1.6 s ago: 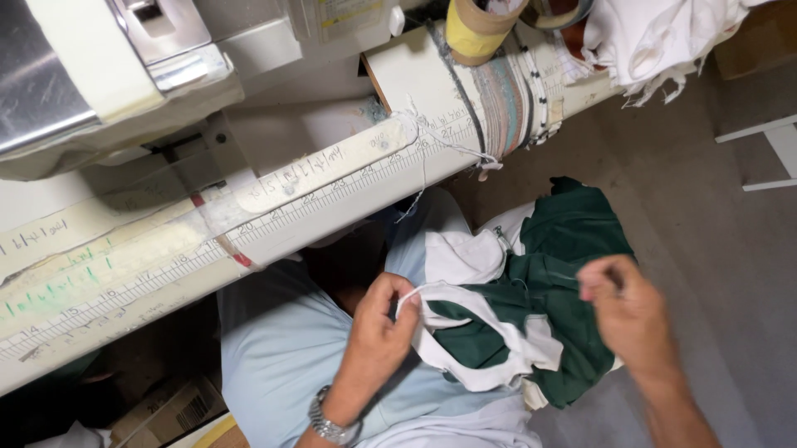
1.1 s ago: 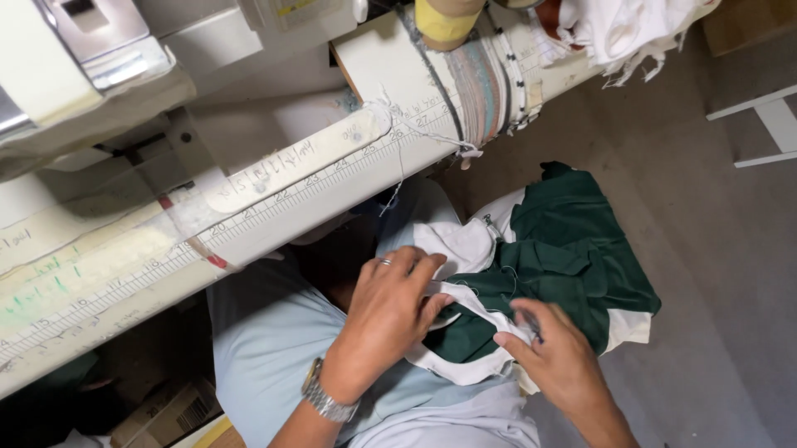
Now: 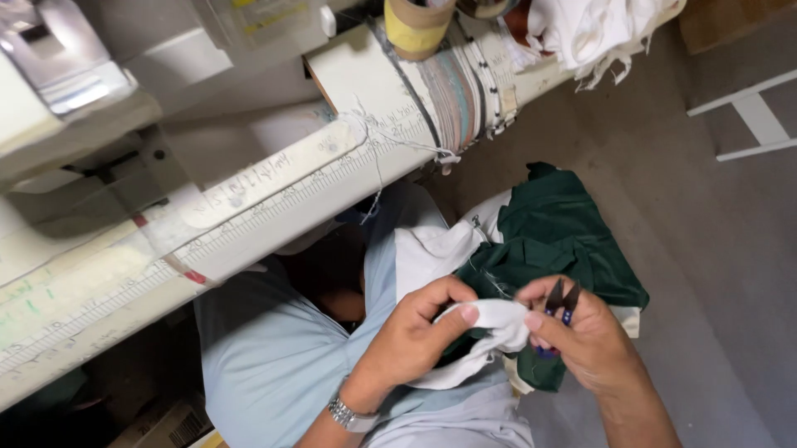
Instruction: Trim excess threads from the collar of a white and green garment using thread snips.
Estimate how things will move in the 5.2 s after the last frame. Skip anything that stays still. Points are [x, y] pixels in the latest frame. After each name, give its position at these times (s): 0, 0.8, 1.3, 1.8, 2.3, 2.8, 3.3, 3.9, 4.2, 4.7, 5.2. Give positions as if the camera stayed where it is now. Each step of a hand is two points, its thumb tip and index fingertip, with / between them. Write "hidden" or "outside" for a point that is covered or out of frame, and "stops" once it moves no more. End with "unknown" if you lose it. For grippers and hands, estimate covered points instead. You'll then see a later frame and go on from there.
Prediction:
white and green garment: [511, 280] [506, 296] [503, 290] [491, 287] [487, 284] stops
blue-handled thread snips: [557, 317] [582, 317] [533, 330] [479, 345] [481, 334] [481, 335] [477, 336] stops
left hand: [474, 307]/[475, 312] [413, 305]/[417, 305] [440, 307]/[444, 309] [440, 301]/[441, 308] [437, 302]/[444, 317] [437, 305]/[445, 314] [435, 302]/[437, 318] [433, 311]/[436, 317] [426, 298]/[433, 314] [427, 301]/[434, 314] [428, 304]/[430, 318]
right hand: [527, 311]/[522, 299] [554, 300]/[560, 296] [458, 405]/[442, 399] [473, 345]/[464, 343] [462, 336]/[456, 326] [462, 334]/[455, 337] [455, 336]/[452, 332] [452, 325]/[453, 344] [454, 328]/[451, 330] [454, 329]/[451, 324] [449, 328]/[449, 334]

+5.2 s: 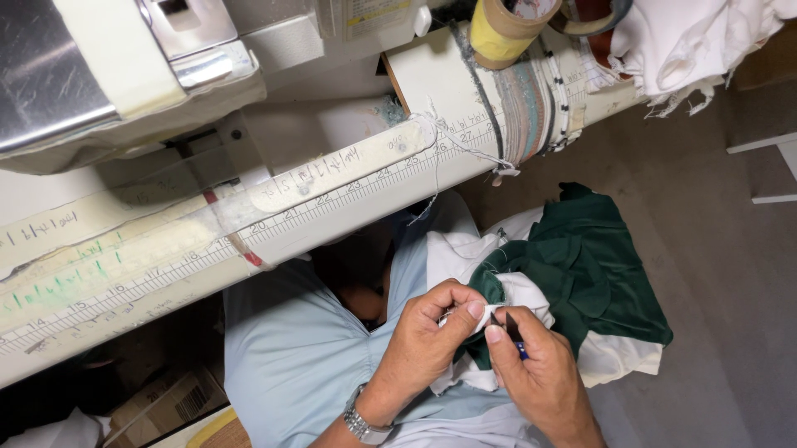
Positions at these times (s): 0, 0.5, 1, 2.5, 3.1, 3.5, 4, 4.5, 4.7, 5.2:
blue-handled thread snips: [516, 340] [534, 328] [551, 317] [517, 337] [516, 346] [517, 341] [513, 361] [539, 386] [572, 353] [519, 322]
left hand: [478, 302]/[478, 317] [481, 308]/[483, 316] [487, 320]/[487, 318] [485, 306]/[488, 318] [479, 308]/[477, 322] [481, 313]/[479, 323] [477, 319]/[490, 314] [495, 338]/[490, 336] [495, 336]/[488, 332] [477, 390]/[470, 393]
right hand: [493, 328]/[490, 335] [493, 324]/[494, 338] [519, 311]/[518, 298] [500, 331]/[488, 334] [493, 330]/[488, 344] [493, 330]/[494, 349] [488, 355]/[490, 365] [517, 350]/[517, 364] [518, 358]/[528, 331] [500, 325]/[495, 322]

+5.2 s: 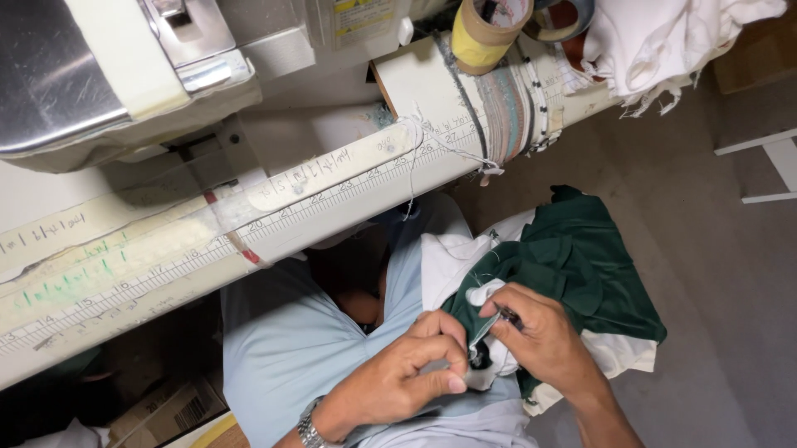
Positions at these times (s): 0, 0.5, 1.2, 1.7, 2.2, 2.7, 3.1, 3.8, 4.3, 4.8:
white and green garment: [526, 274] [529, 280] [522, 278] [527, 278] [516, 274] [521, 288] [518, 288] [518, 285] [509, 293] [518, 294]
blue-handled thread snips: [508, 317] [512, 323] [533, 316] [507, 318] [539, 317] [526, 350] [539, 344] [545, 337] [558, 319] [583, 308]
left hand: [465, 377]/[459, 382] [464, 354]/[449, 348] [431, 413]/[436, 424] [454, 317]/[458, 320] [461, 331]/[464, 330] [456, 329]/[461, 323] [466, 338]/[467, 341] [482, 335]/[482, 340] [483, 340]/[485, 344] [471, 334]/[470, 333]
right hand: [490, 321]/[485, 318] [482, 336]/[492, 335] [497, 326]/[498, 322] [476, 324]/[470, 320] [515, 303]/[505, 298] [492, 349]/[515, 362] [512, 318]/[541, 345] [534, 304]/[543, 334] [547, 279]/[557, 315] [580, 265]/[583, 304]

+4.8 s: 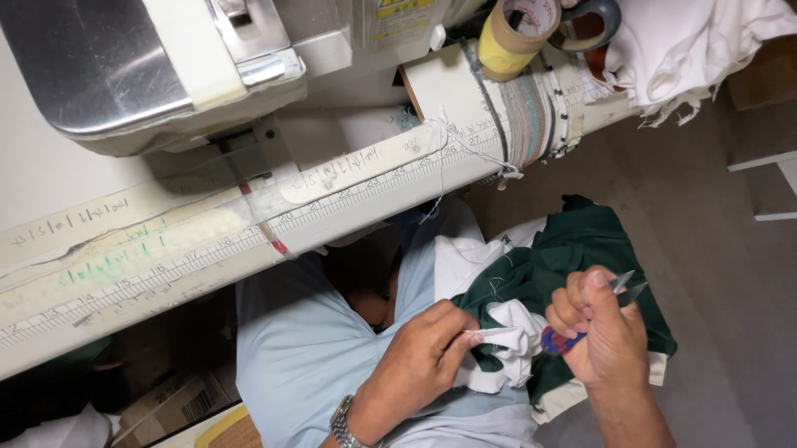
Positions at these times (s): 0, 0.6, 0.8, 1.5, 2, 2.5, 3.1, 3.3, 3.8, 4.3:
white and green garment: [529, 296] [531, 294] [530, 294] [535, 293] [525, 285] [518, 286] [530, 301] [530, 301] [535, 277] [534, 288]
blue-handled thread snips: [593, 314] [558, 354] [548, 352] [554, 350] [555, 329] [554, 323] [614, 308] [689, 303] [569, 321] [572, 369]
left hand: [483, 334]/[481, 333] [498, 325]/[490, 334] [502, 329]/[499, 329] [499, 341]/[493, 333] [480, 323]/[475, 314] [491, 334]/[491, 309] [447, 309]/[439, 319] [420, 302]/[419, 298] [470, 312]/[471, 318] [481, 294]/[485, 296]
right hand: [591, 271]/[592, 310] [523, 344]/[525, 339] [516, 342]/[513, 348] [527, 333]/[522, 347] [552, 299]/[545, 304] [542, 297]/[539, 309] [625, 268]/[630, 287] [697, 264]/[684, 256] [526, 315]/[516, 311] [567, 328]/[549, 318]

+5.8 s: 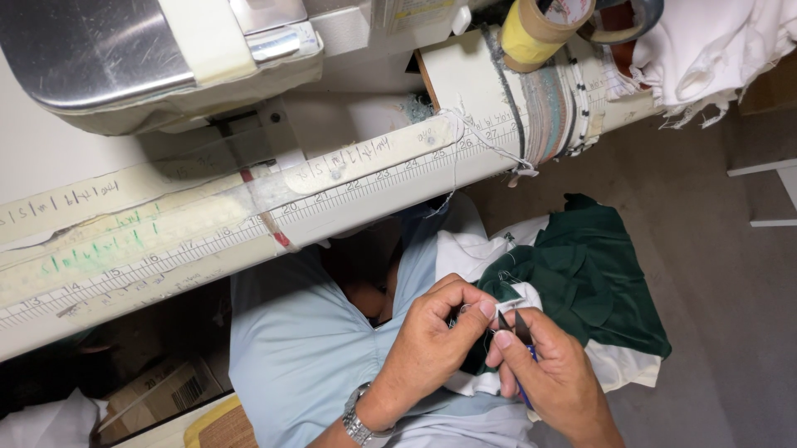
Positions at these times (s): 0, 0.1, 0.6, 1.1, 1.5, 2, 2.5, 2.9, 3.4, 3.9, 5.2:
blue-handled thread snips: [519, 343] [519, 341] [519, 339] [522, 357] [538, 360] [542, 348] [543, 331] [531, 330] [521, 320] [596, 286] [574, 327]
left hand: [489, 303]/[492, 321] [488, 303]/[491, 318] [486, 309]/[493, 318] [485, 317]/[494, 315] [510, 331]/[517, 326] [498, 322]/[495, 330] [479, 371]/[462, 366] [482, 373]/[454, 375] [460, 328]/[440, 328] [431, 349]/[395, 350] [498, 324]/[499, 313]
right hand: [501, 337]/[495, 341] [500, 338]/[492, 336] [496, 333]/[496, 345] [494, 353]/[499, 367] [534, 336]/[525, 355] [524, 354]/[523, 358] [518, 338]/[512, 327] [496, 345]/[496, 342] [481, 338]/[481, 332] [545, 299]/[551, 300] [554, 307]/[546, 316]

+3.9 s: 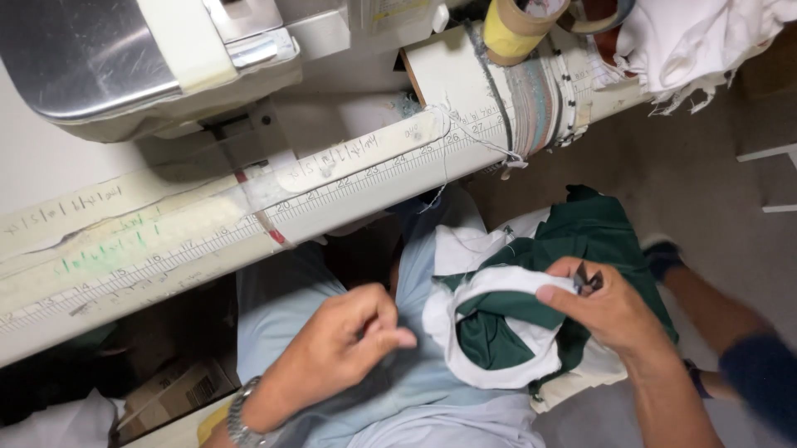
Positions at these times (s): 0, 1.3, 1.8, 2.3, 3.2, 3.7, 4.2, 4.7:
white and green garment: [529, 299] [526, 278] [532, 301] [518, 281] [532, 286] stops
blue-handled thread snips: [585, 281] [558, 320] [617, 303] [558, 299] [515, 345] [512, 344] [510, 341] [504, 331]
left hand: [417, 344]/[383, 347] [484, 320]/[486, 309] [445, 301]/[442, 304] [475, 320]/[467, 329] [477, 298]/[485, 307] [477, 297]/[484, 310] [476, 296]/[484, 308] [468, 297]/[470, 309]
right hand: [537, 296]/[542, 297] [538, 301]/[532, 311] [590, 279]/[585, 289] [518, 301]/[515, 312] [501, 331]/[487, 321] [496, 331]/[482, 319] [494, 329]/[483, 319] [487, 330]/[480, 328]

